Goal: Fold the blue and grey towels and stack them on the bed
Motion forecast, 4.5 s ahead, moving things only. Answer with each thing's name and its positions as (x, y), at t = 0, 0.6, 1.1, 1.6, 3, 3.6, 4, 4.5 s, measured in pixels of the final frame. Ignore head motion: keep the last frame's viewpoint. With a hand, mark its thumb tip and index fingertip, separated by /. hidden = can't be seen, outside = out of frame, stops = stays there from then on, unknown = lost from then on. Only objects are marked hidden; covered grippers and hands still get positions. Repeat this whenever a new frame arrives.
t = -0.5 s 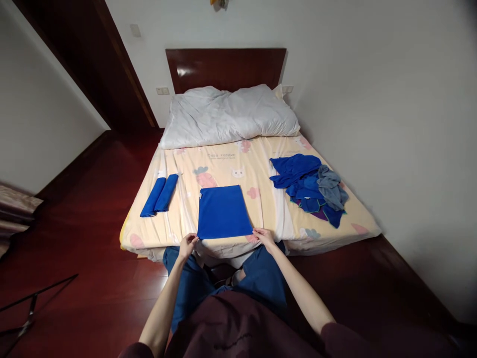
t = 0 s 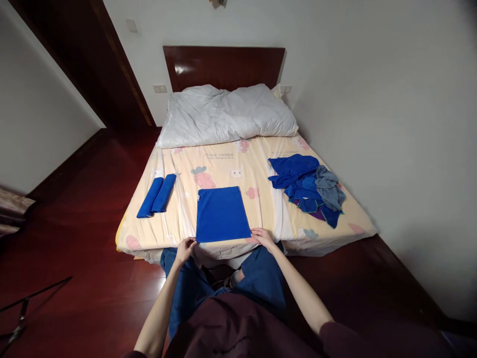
left hand: (199, 241)/(196, 241) (199, 215)/(197, 215) (202, 191)/(200, 191) (202, 189)/(202, 188) (215, 192)/(210, 185) (204, 233)/(199, 221) (196, 249)/(195, 238) (200, 235)/(208, 229)
right hand: (250, 235)/(251, 231) (242, 212)/(245, 212) (237, 187)/(238, 189) (239, 187)/(237, 188) (236, 189)/(238, 183) (244, 223)/(244, 215) (255, 237)/(253, 228) (246, 233)/(240, 225)

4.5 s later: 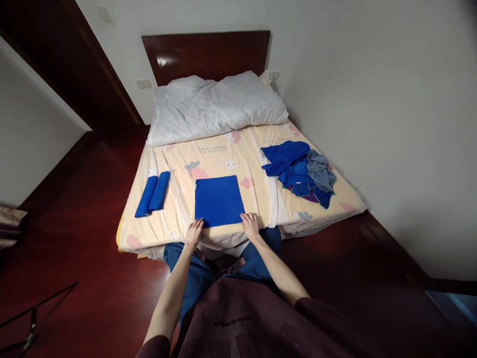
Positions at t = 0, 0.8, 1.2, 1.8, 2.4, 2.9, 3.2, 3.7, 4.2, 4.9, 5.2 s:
blue towel: (219, 201) (220, 204) (220, 205) (220, 204) (220, 201) (219, 203) (219, 202) (219, 203) (219, 202) (219, 203) (220, 212)
left hand: (200, 230)/(207, 222) (197, 225)/(198, 222) (198, 224)/(201, 223) (199, 224)/(201, 221) (198, 222)/(198, 222) (197, 221)/(196, 222) (197, 220)/(196, 222) (198, 223)/(194, 216) (206, 229)/(208, 218) (199, 227)/(206, 216) (197, 239)/(205, 227)
right hand: (244, 223)/(238, 216) (248, 221)/(243, 217) (247, 218)/(242, 217) (245, 218)/(242, 217) (245, 213)/(245, 213) (244, 212)/(246, 213) (245, 211)/(246, 213) (247, 213)/(248, 210) (235, 221)/(233, 211) (243, 217)/(236, 211) (248, 229)/(238, 222)

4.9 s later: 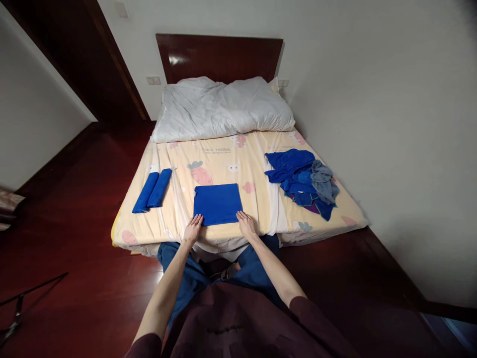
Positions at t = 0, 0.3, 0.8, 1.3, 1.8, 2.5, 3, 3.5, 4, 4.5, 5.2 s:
blue towel: (218, 204) (219, 213) (220, 213) (220, 211) (220, 212) (220, 212) (220, 212) (219, 219) stops
left hand: (197, 227)/(205, 217) (194, 239)/(203, 228) (195, 229)/(197, 226) (193, 225)/(193, 230) (194, 225)/(193, 228) (202, 233)/(206, 220) (195, 228)/(203, 219) (193, 233)/(195, 227) (194, 228)/(194, 228) (195, 227)/(192, 226) (206, 236)/(208, 223)
right hand: (242, 221)/(235, 214) (246, 234)/(237, 226) (249, 232)/(243, 222) (247, 223)/(247, 229) (246, 223)/(248, 230) (239, 229)/(234, 220) (243, 226)/(235, 219) (247, 232)/(242, 223) (246, 225)/(245, 224) (245, 224)/(247, 222) (235, 231)/(232, 219)

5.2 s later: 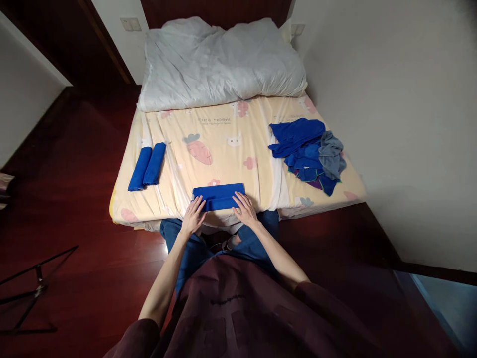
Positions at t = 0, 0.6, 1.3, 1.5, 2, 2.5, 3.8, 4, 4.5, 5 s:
left hand: (206, 213)/(207, 200) (198, 209)/(203, 196) (193, 211)/(195, 204) (192, 206)/(191, 202) (192, 204)/(190, 201) (213, 203)/(210, 193) (186, 217)/(184, 213) (193, 214)/(196, 217) (196, 205)/(199, 212) (196, 207)/(195, 213)
right hand: (235, 208)/(232, 196) (241, 205)/(234, 194) (244, 206)/(240, 199) (244, 201)/(244, 203) (243, 197)/(244, 198) (227, 201)/(225, 191) (254, 208)/(257, 201) unknown

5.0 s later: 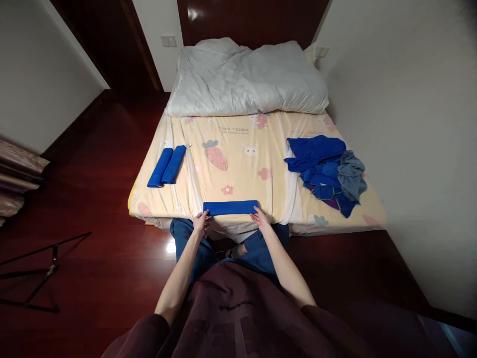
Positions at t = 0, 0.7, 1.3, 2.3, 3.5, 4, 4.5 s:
blue towel: (231, 207) (210, 185) (178, 169) (184, 162) stops
grey towel: (351, 175) (351, 175) (351, 175) (351, 175) (351, 175) (351, 169) (300, 183)
left hand: (208, 210)/(207, 215) (197, 209)/(194, 205) (179, 189)/(177, 184) (208, 247)/(212, 242) unknown
right hand: (253, 206)/(255, 210) (219, 171)/(221, 169) (164, 155)/(163, 148) (234, 217)/(235, 212) (325, 196)/(328, 190) (345, 170)/(352, 165) (272, 201)/(264, 196)

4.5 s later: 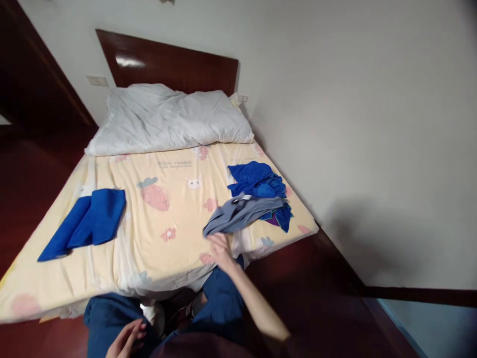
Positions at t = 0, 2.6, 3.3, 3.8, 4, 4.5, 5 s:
grey towel: (242, 214) (134, 307) (179, 219) (183, 240) (187, 250) (180, 200) (189, 230)
left hand: (144, 323)/(147, 319) outside (22, 223)/(31, 220) (8, 243)/(26, 241) (38, 236)/(44, 239) (24, 199)/(41, 198) (101, 273)/(104, 274)
right hand: (214, 244)/(205, 241) (235, 252)/(235, 250) (272, 194)/(274, 193) (284, 208)/(287, 208) (280, 206)/(282, 207) (274, 188)/(277, 183) (255, 237)/(258, 236)

